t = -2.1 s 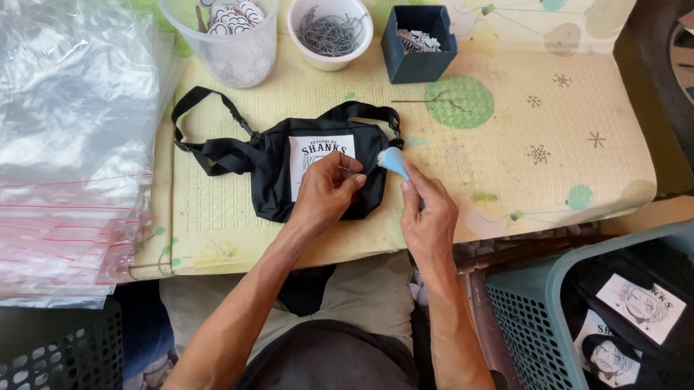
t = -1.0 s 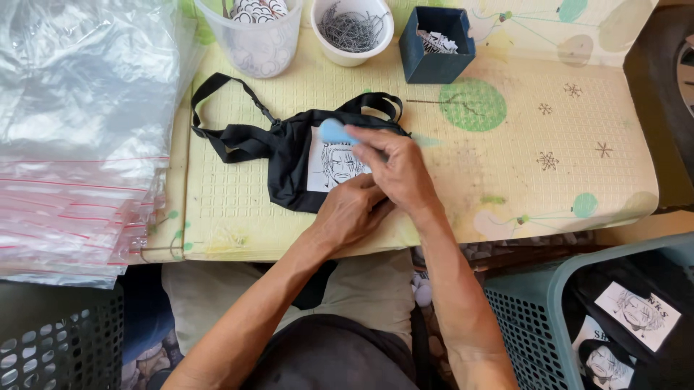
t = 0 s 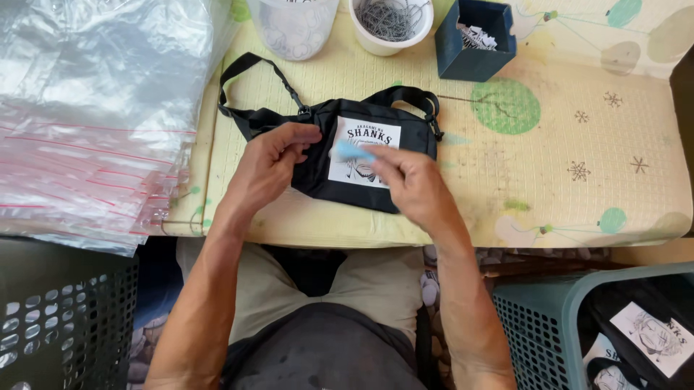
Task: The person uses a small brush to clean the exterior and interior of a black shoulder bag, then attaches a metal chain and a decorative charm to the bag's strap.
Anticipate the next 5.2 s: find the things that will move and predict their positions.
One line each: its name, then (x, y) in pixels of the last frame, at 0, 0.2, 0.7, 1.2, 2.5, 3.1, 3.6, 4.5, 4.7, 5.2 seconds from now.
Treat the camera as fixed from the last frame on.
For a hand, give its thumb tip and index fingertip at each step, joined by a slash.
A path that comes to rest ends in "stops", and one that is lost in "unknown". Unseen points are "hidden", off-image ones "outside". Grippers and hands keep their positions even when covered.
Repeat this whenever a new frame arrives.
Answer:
black shoulder bag: (362, 155) (362, 153) (362, 155) (368, 152) (409, 151) (406, 152) (367, 147) (371, 137) (365, 137) (372, 139)
small light blue brush: (356, 153) (317, 215) (456, 186) (352, 223) (559, 189) (380, 146) (365, 111) (312, 142) (334, 188) (377, 178)
left hand: (296, 146)/(320, 131) (293, 148)/(316, 131) (287, 196)/(318, 179) (293, 184)/(319, 180) (353, 150)/(354, 142) (344, 147)/(348, 133) (299, 140)/(300, 134) (300, 138)/(303, 133) (290, 137)/(294, 130) (328, 165)/(309, 125)
right hand: (368, 167)/(355, 149) (331, 217)/(315, 206) (469, 205)/(463, 181) (371, 227)/(354, 212) (547, 220)/(580, 202) (396, 175)/(397, 147) (376, 128)/(371, 110) (329, 159)/(317, 139) (351, 204)/(337, 192) (396, 200)/(384, 181)

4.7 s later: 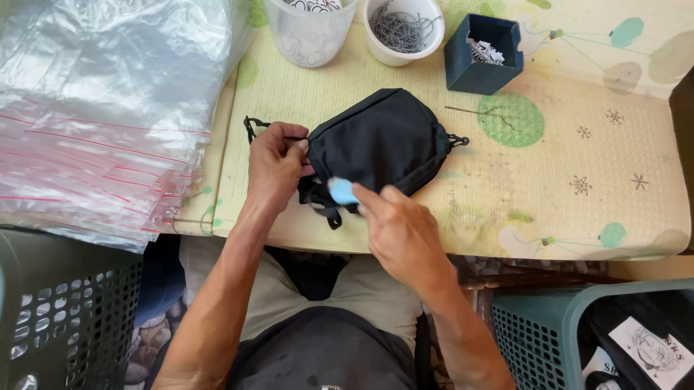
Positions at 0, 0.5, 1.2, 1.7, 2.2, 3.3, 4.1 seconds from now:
black shoulder bag: (376, 144) (384, 146) (382, 151) (382, 154) (384, 154) (383, 158) (389, 153)
small light blue brush: (346, 192) (387, 184) (423, 132) (367, 143) (344, 138) (455, 175) (482, 160)
left hand: (304, 141)/(307, 134) (339, 170)/(323, 130) (351, 188)/(326, 129) (349, 191)/(327, 130) (348, 190)/(329, 130) (406, 186)/(391, 133) (415, 172)/(393, 132)
right hand: (363, 208)/(348, 196) (405, 207)/(394, 188) (429, 159)/(429, 133) (378, 168)/(374, 144) (355, 158)/(349, 137) (472, 186)/(456, 176) (488, 182)/(493, 161)

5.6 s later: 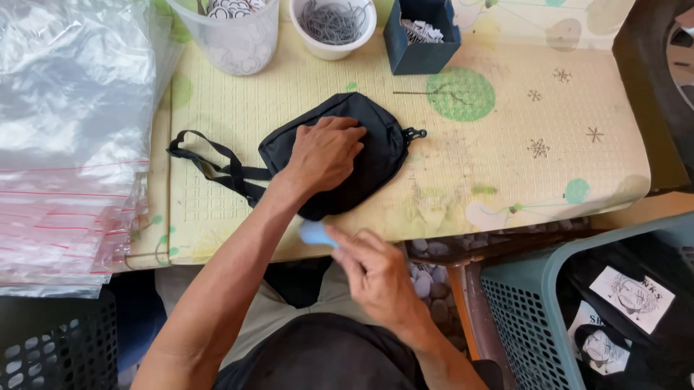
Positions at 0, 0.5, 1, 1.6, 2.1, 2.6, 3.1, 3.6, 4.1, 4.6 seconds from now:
black shoulder bag: (336, 153) (328, 152) (331, 148) (333, 145) (330, 136) (353, 143) (349, 158) (332, 154) (321, 149) (329, 112)
small light blue brush: (319, 234) (404, 193) (358, 191) (321, 189) (444, 190) (364, 200) (363, 173) (452, 154) (428, 140) (410, 183)
left hand: (359, 144)/(364, 130) (298, 214)/(307, 195) (307, 188)/(303, 193) (294, 175)/(304, 184) (345, 198)/(362, 174) (332, 174)/(325, 163) (321, 164)/(326, 153) (319, 187)/(330, 180) (372, 210)/(338, 182) (363, 157)/(373, 152)
right hand: (336, 251)/(326, 225) (411, 213)/(410, 188) (373, 222)/(368, 197) (339, 214)/(330, 190) (445, 208)/(451, 187) (380, 227)/(386, 206) (378, 200)/(378, 178) (454, 174)/(455, 159) (405, 155)/(435, 141) (404, 194)/(423, 179)

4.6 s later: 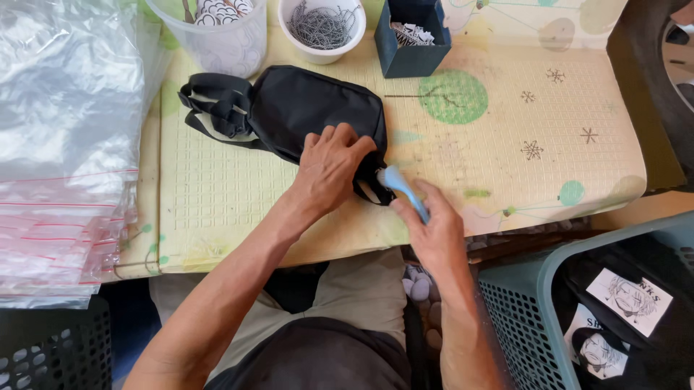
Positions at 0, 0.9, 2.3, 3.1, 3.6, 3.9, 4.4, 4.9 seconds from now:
black shoulder bag: (318, 117) (315, 119) (353, 120) (351, 123) (344, 127) (344, 128) (340, 130) (338, 130)
small light blue brush: (401, 187) (405, 199) (425, 170) (357, 166) (363, 132) (362, 134) (287, 160) (279, 176)
left hand: (354, 162)/(363, 157) (365, 171)/(375, 139) (385, 174)/(386, 162) (275, 163)/(258, 143) (224, 160)/(216, 132) (277, 184)/(271, 171) (279, 189)/(268, 188) (277, 192)/(265, 184)
right hand: (394, 199)/(414, 183) (428, 208)/(409, 196) (429, 196)/(436, 169) (372, 184)/(366, 163) (376, 151)/(372, 131) (375, 154)/(372, 133) (307, 181)/(294, 155) (299, 197)/(284, 173)

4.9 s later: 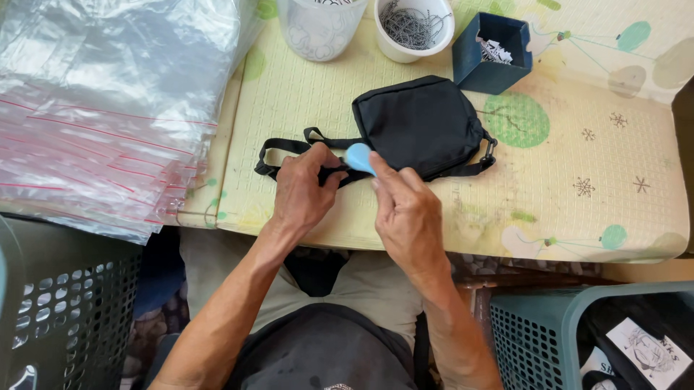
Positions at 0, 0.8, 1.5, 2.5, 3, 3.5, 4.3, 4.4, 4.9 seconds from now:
small light blue brush: (361, 159) (359, 166) (379, 163) (385, 172) (375, 152) (367, 154) (402, 178) (434, 182) (482, 164)
left hand: (342, 175)/(335, 165) (343, 174)/(331, 162) (342, 164)/(341, 155) (340, 175)/(345, 155) (338, 163)/(341, 157) (334, 152)/(339, 156) (337, 163)/(327, 147) (374, 169)/(366, 134) (398, 113)/(383, 125)
right hand: (375, 183)/(366, 157) (371, 185)/(365, 162) (388, 187)/(386, 164) (391, 188)/(395, 162) (385, 180)/(383, 155) (375, 180)/(372, 158) (412, 204)/(408, 177) (440, 206)/(441, 179) (486, 188)/(489, 166)

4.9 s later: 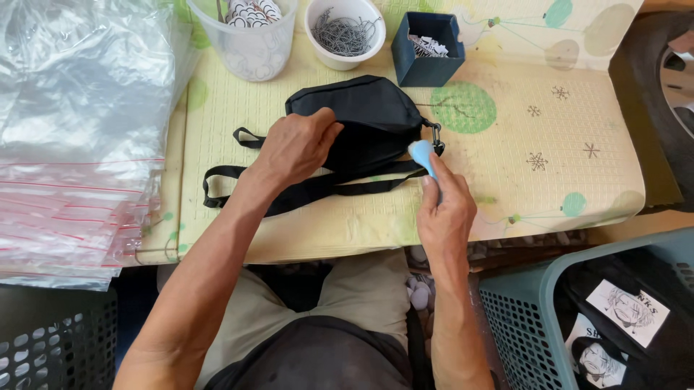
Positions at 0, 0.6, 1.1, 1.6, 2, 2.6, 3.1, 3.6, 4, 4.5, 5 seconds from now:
small light blue brush: (424, 156) (407, 133) (379, 148) (393, 146) (356, 155) (377, 137) (338, 147) (405, 133) (333, 167) (376, 136) (468, 126)
left hand: (336, 120)/(325, 134) (334, 118)/(331, 133) (333, 119)/(330, 132) (328, 113)/(329, 130) (330, 120)/(332, 134) (322, 115)/(326, 138) (322, 115)/(326, 140) (326, 122)/(327, 140) (326, 122)/(329, 141) (335, 126)/(333, 153) (353, 183)/(349, 154)
right hand: (432, 179)/(431, 157) (420, 153)/(412, 134) (392, 165)/(385, 145) (402, 164)/(401, 149) (370, 160)/(363, 150) (379, 149)/(383, 134) (344, 165)/(341, 148) (408, 156)/(402, 137) (346, 182)/(330, 166) (395, 167)/(379, 142) (463, 132)/(468, 134)

